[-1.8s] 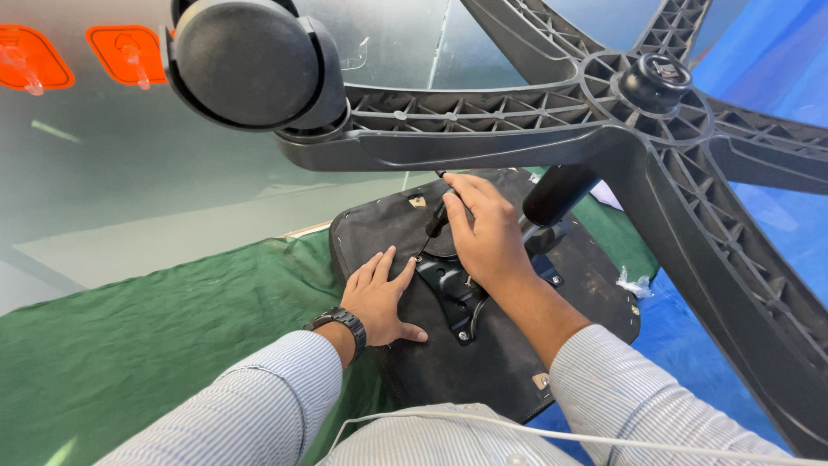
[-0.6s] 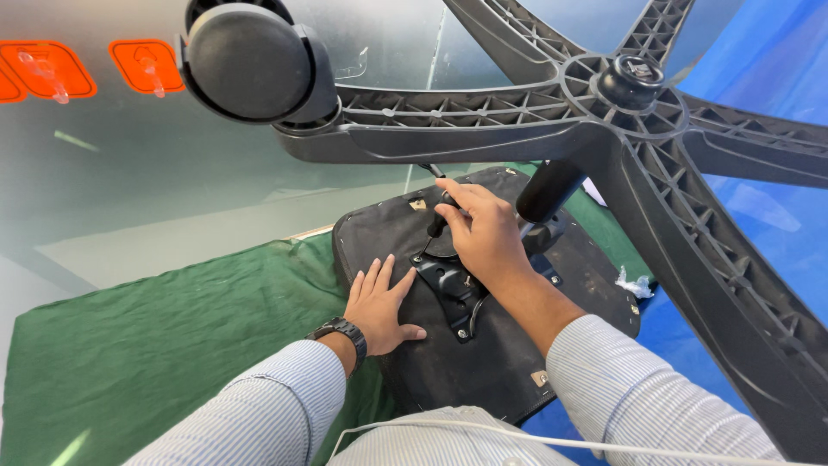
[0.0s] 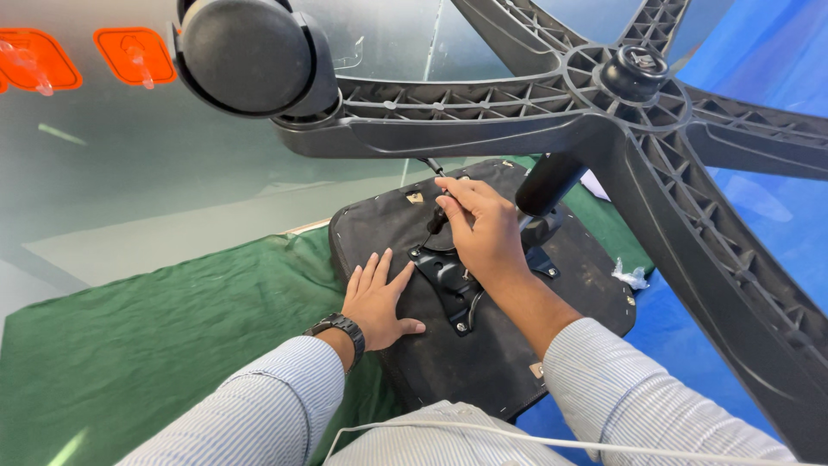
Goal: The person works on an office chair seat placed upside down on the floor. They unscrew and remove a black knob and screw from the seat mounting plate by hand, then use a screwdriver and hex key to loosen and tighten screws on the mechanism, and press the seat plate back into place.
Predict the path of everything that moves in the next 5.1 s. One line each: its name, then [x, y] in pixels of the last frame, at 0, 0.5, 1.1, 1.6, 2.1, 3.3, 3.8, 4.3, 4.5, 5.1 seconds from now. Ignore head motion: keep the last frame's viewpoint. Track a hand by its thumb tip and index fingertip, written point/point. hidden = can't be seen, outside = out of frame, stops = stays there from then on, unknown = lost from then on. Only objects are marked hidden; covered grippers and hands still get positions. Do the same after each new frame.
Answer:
black-handled screwdriver: [436, 221] [446, 224] [456, 230] [478, 255] [496, 279] [483, 277] [485, 277] [486, 277] [483, 280] [487, 285]
right hand: [443, 201]/[440, 181] [460, 208]/[456, 181] [468, 213]/[472, 193] [495, 235]/[496, 213] [509, 248]/[518, 223] [498, 254]/[489, 229] [503, 257]/[492, 234] [492, 261]/[505, 237] [499, 263]/[507, 216] [501, 278]/[503, 250]

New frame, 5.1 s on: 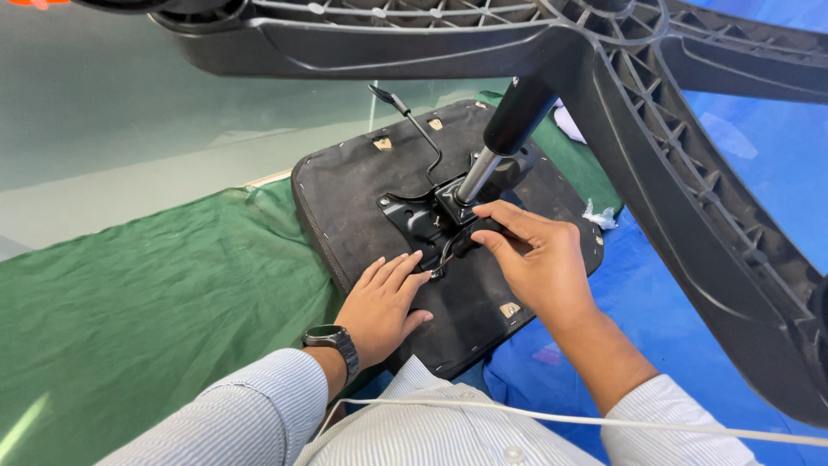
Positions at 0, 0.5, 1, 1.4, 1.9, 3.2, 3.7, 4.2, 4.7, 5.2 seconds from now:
black-handled screwdriver: [463, 243] [462, 246] [418, 256] [387, 259] [393, 271] stops
left hand: [428, 317]/[425, 270] [429, 316]/[426, 270] [397, 240]/[382, 230] [409, 256]/[392, 230] [394, 257]/[379, 231] [375, 257]/[364, 241] [279, 197]/[355, 200] [403, 275]/[407, 192] [357, 173]/[348, 250] [408, 279]/[390, 259]
right hand: [478, 236]/[480, 205] [471, 230]/[485, 202] [431, 275]/[444, 260] [406, 319]/[400, 283] [401, 326]/[394, 298] [427, 289]/[411, 278] [527, 208]/[450, 207] [412, 269]/[441, 195] [486, 194]/[492, 260] [582, 220]/[556, 215]

